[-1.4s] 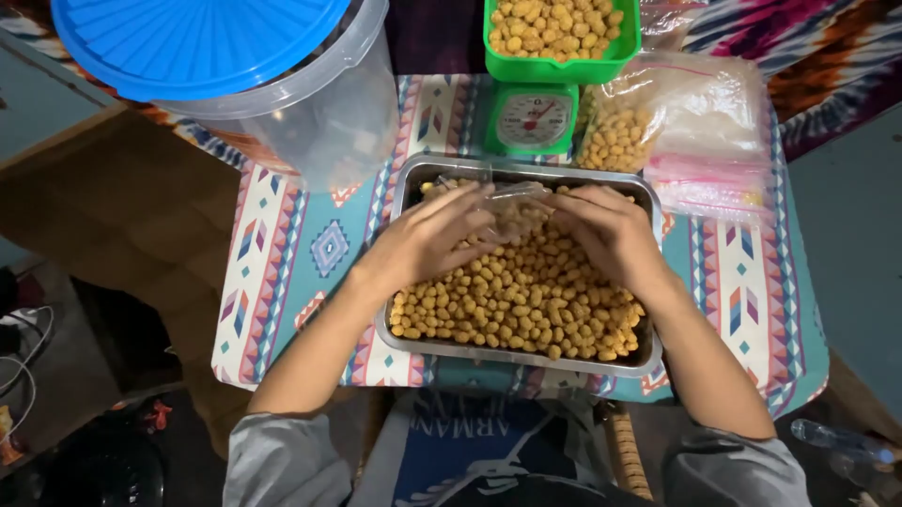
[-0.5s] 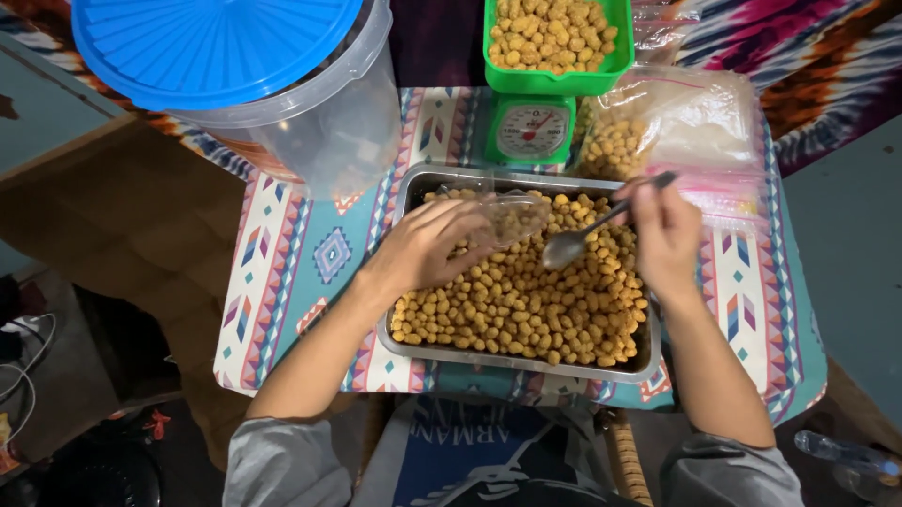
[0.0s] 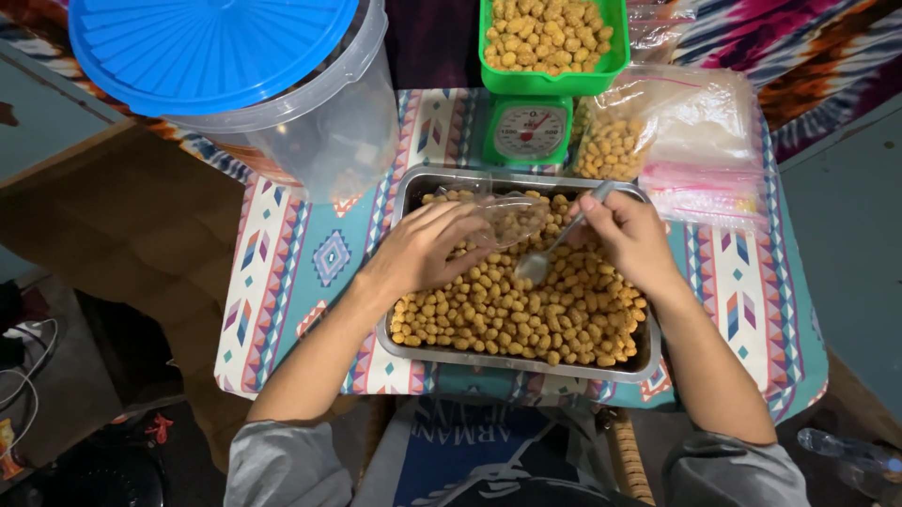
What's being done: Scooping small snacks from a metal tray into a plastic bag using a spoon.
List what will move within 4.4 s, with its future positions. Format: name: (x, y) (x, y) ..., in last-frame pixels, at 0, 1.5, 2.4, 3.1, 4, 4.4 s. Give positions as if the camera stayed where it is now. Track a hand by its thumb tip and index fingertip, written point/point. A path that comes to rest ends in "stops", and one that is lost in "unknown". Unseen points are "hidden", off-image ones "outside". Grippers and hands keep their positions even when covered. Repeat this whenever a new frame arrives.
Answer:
metal spoon: (564, 234) (569, 242) (563, 243) (591, 215) (596, 224) (588, 230)
right hand: (582, 202)/(569, 214) (585, 209)/(583, 213) (579, 207)/(570, 222) (648, 177)/(623, 190) (625, 180)/(608, 196) (607, 187)/(596, 204)

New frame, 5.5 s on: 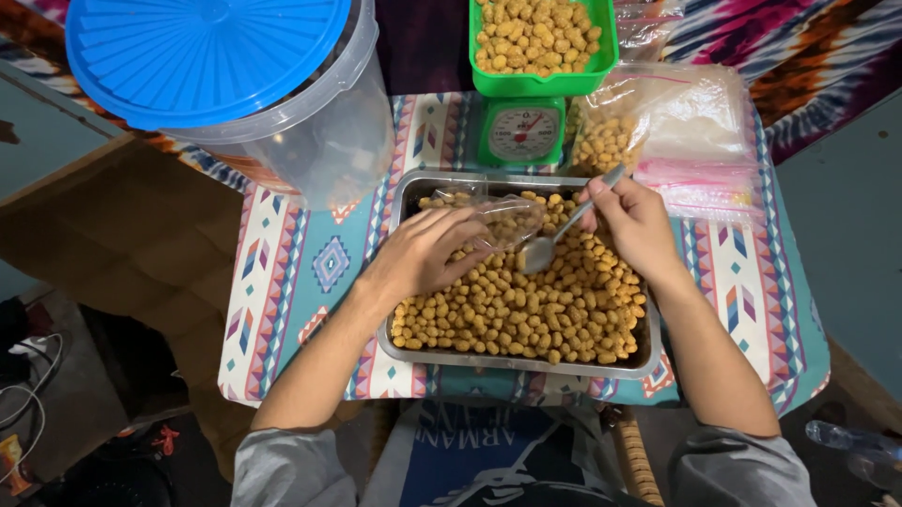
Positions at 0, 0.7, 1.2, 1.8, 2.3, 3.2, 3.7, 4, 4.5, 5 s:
metal spoon: (569, 223) (569, 226) (576, 223) (581, 218) (602, 218) (605, 209) (597, 193) (613, 192) hidden hidden
small clear plastic bag: (496, 218) (497, 219) (495, 218) (496, 218) (467, 198) (451, 198) (450, 203) (459, 219) (478, 225) (485, 232)
left hand: (485, 257)/(483, 233) (484, 256)/(486, 233) (487, 255)/(487, 229) (483, 256)/(487, 233) (462, 220)/(448, 213) (431, 231)/(402, 166) (468, 243)/(450, 184) (470, 244)/(456, 183) (481, 255)/(461, 200) (469, 253)/(492, 253)
right hand: (594, 184)/(577, 203) (592, 188)/(576, 203) (614, 180)/(592, 197) (629, 182)/(607, 197) (644, 168)/(620, 188) (649, 163)/(623, 183) (631, 164)/(612, 175) (672, 161)/(641, 170) (580, 233)/(567, 224) (552, 246)/(536, 245)

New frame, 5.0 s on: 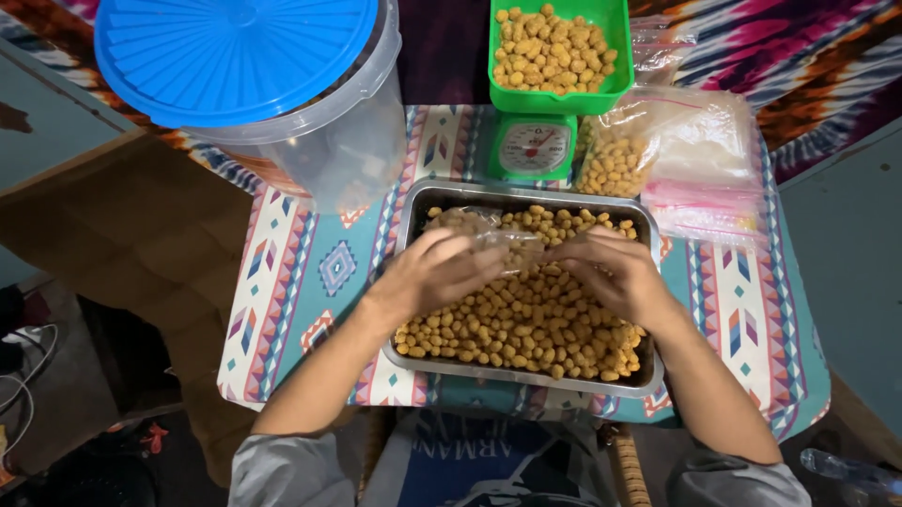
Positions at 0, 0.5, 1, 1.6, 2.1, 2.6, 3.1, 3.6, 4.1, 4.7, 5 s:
metal spoon: hidden hidden hidden (631, 204) (570, 230) (565, 221) (580, 224) (598, 242) (595, 233) (615, 212) (577, 224)
small clear plastic bag: (493, 242) (488, 235) (489, 233) (493, 235) (492, 229) stops
left hand: (476, 263)/(499, 263) (484, 269)/(502, 273) (490, 266)/(499, 271) (495, 273)/(497, 255) (488, 263)/(491, 255) (484, 249)/(482, 239) (489, 255)/(484, 246) (492, 267)/(490, 261) (490, 269)/(492, 261) (488, 257)/(483, 251) (487, 255)/(484, 248)
right hand: (560, 259)/(545, 258) (566, 245)/(555, 237) (559, 251)/(549, 243) (699, 193)/(674, 199) (596, 204)/(581, 218) (590, 209)/(585, 229) (615, 191)/(596, 204) (640, 196)/(615, 217) (651, 213)/(625, 223) (661, 184)/(635, 194) (602, 201)/(586, 211)

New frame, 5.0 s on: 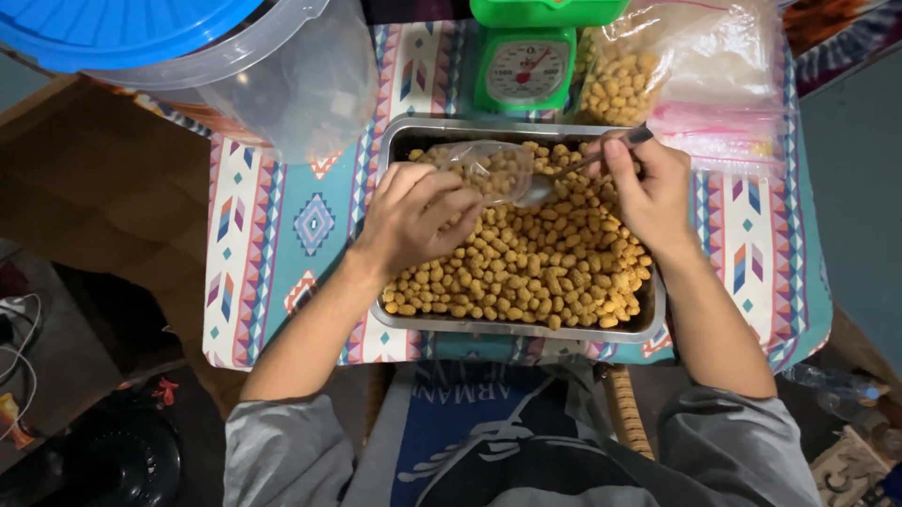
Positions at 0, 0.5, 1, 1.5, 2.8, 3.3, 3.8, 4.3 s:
metal spoon: (581, 165) (580, 175) (590, 176) (602, 174) (622, 153) (613, 138) (572, 156) (550, 163)
small clear plastic bag: (482, 170) (484, 171) (487, 171) (488, 173) (485, 173) (440, 140) (473, 156) (476, 163)
left hand: (479, 206)/(475, 198) (482, 207)/(478, 199) (486, 213)/(486, 206) (488, 214)/(484, 205) (483, 202)/(477, 197) (436, 166)/(430, 165) (458, 194)/(462, 188) (469, 208)/(473, 203)
right hand: (610, 137)/(591, 150) (624, 127)/(597, 148) (653, 144)/(623, 156) (626, 138)/(613, 156) (693, 105)/(652, 124) (674, 106)/(641, 115) (635, 161)/(604, 156) (608, 163)/(586, 164)

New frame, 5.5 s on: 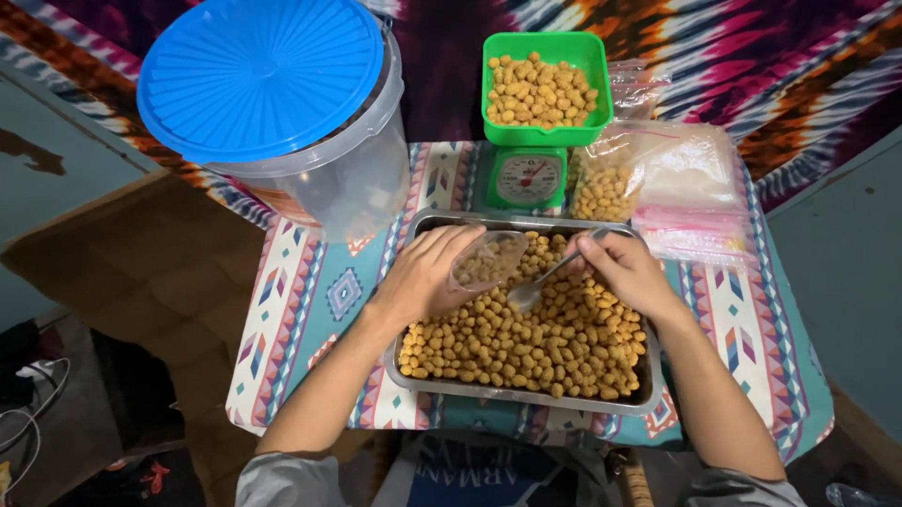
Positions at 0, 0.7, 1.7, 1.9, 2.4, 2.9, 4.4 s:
metal spoon: (555, 268) (582, 263) (565, 261) (572, 266) (558, 264) (584, 258) (569, 263)
right hand: (575, 242)/(566, 255) (622, 221)/(600, 233) (587, 239)/(571, 253) (592, 232)/(573, 250) (578, 238)/(569, 254) (622, 217)/(600, 230) (601, 222)/(580, 240)

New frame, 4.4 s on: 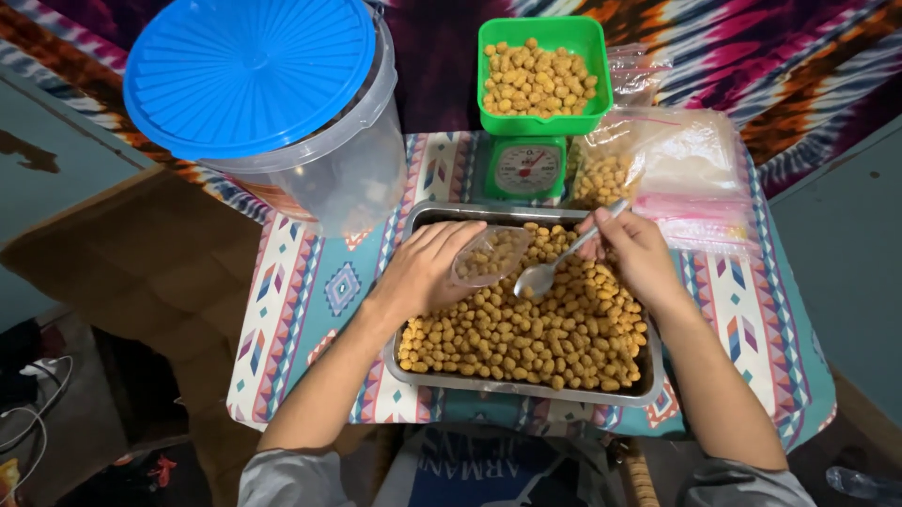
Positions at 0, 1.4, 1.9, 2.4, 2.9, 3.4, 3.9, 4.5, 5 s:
metal spoon: (568, 252) (561, 243) (567, 247) (576, 259) (610, 243) (593, 235) (588, 239) (599, 255) (581, 239)
right hand: (600, 210)/(579, 229) (580, 226)/(580, 243) (599, 212)/(578, 231) (622, 224)/(600, 234) (663, 197)/(630, 213) (631, 199)/(610, 214) (617, 206)/(599, 217) (602, 215)/(610, 230) (612, 203)/(595, 217)

